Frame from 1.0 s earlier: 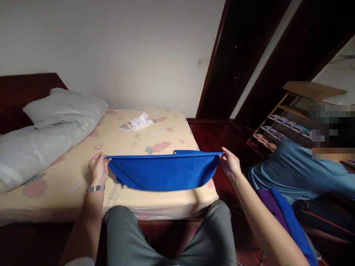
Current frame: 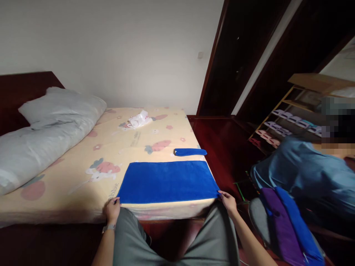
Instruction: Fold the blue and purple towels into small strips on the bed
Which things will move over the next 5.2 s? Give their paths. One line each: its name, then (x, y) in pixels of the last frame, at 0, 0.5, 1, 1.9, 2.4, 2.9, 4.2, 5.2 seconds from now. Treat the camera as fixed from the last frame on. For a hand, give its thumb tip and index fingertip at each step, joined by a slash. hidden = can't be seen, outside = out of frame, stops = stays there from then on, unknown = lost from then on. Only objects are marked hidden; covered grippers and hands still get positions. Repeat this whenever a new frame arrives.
blue towel: (168, 182) (167, 182) (168, 181) (169, 184) (167, 182) (159, 179) (144, 175) (170, 180)
left hand: (118, 199)/(120, 198) (119, 199)/(120, 198) (120, 198)/(121, 197) (222, 207)/(222, 202) (218, 199)/(220, 199) (147, 190)/(142, 185) (117, 186)/(113, 186) (154, 176)/(152, 175)
right hand: (218, 192)/(218, 191) (218, 194)/(217, 193) (224, 194)/(223, 192) (205, 164)/(206, 162) (200, 156)/(199, 156) (156, 153)/(157, 154) (173, 153)/(171, 154) (187, 170)/(187, 171)

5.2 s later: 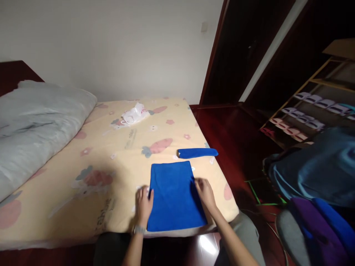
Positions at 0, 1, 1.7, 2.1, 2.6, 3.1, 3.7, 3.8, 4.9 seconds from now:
blue towel: (174, 195) (175, 203) (175, 194) (174, 194) (174, 196) (174, 195) stops
left hand: (152, 191)/(150, 188) (149, 240)/(153, 232) (148, 218)/(150, 213) (148, 217)/(150, 214) (149, 219)/(148, 214) (169, 231)/(170, 216) (149, 225)/(153, 216) (148, 223)/(153, 217) (147, 212)/(148, 206)
right hand: (195, 182)/(195, 181) (209, 236)/(205, 227) (207, 211)/(203, 206) (206, 208)/(203, 204) (205, 208)/(206, 206) (180, 229)/(175, 214) (205, 220)/(198, 209) (207, 219)/(198, 209) (203, 203)/(200, 200)

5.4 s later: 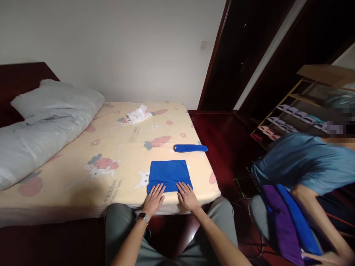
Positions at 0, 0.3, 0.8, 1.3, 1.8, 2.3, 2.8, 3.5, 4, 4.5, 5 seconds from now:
left hand: (163, 197)/(166, 187) (152, 194)/(155, 184) (148, 184)/(148, 181) (150, 186)/(148, 183) (149, 187)/(149, 187) (158, 193)/(162, 184) (150, 185)/(151, 181) (152, 180)/(152, 176) (152, 178)/(154, 174) (154, 176)/(156, 172) (150, 176)/(157, 172)
right hand: (180, 194)/(177, 184) (189, 193)/(183, 183) (192, 181)/(189, 178) (191, 182)/(189, 181) (191, 182)/(190, 183) (187, 190)/(183, 181) (190, 183)/(188, 179) (190, 178)/(189, 175) (188, 179)/(185, 174) (188, 174)/(185, 169) (187, 175)/(183, 170)

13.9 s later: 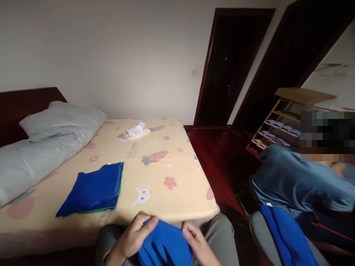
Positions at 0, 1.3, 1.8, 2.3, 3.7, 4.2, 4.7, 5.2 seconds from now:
blue towel: (165, 245) (154, 232) (145, 226) (158, 227) (166, 189) (167, 192) stops
left hand: (155, 218)/(156, 227) (150, 186)/(147, 195) (95, 184)/(96, 187) (81, 187)/(88, 189) (121, 198)/(119, 200) (118, 206)/(117, 210) (125, 186)/(123, 186) (133, 170)/(132, 168)
right hand: (184, 229)/(187, 240) outside/(160, 262) (218, 252)/(218, 237) (235, 235)/(235, 229) (216, 196)/(218, 202) (218, 201)/(222, 207) (212, 182)/(213, 185) (207, 173)/(209, 176)

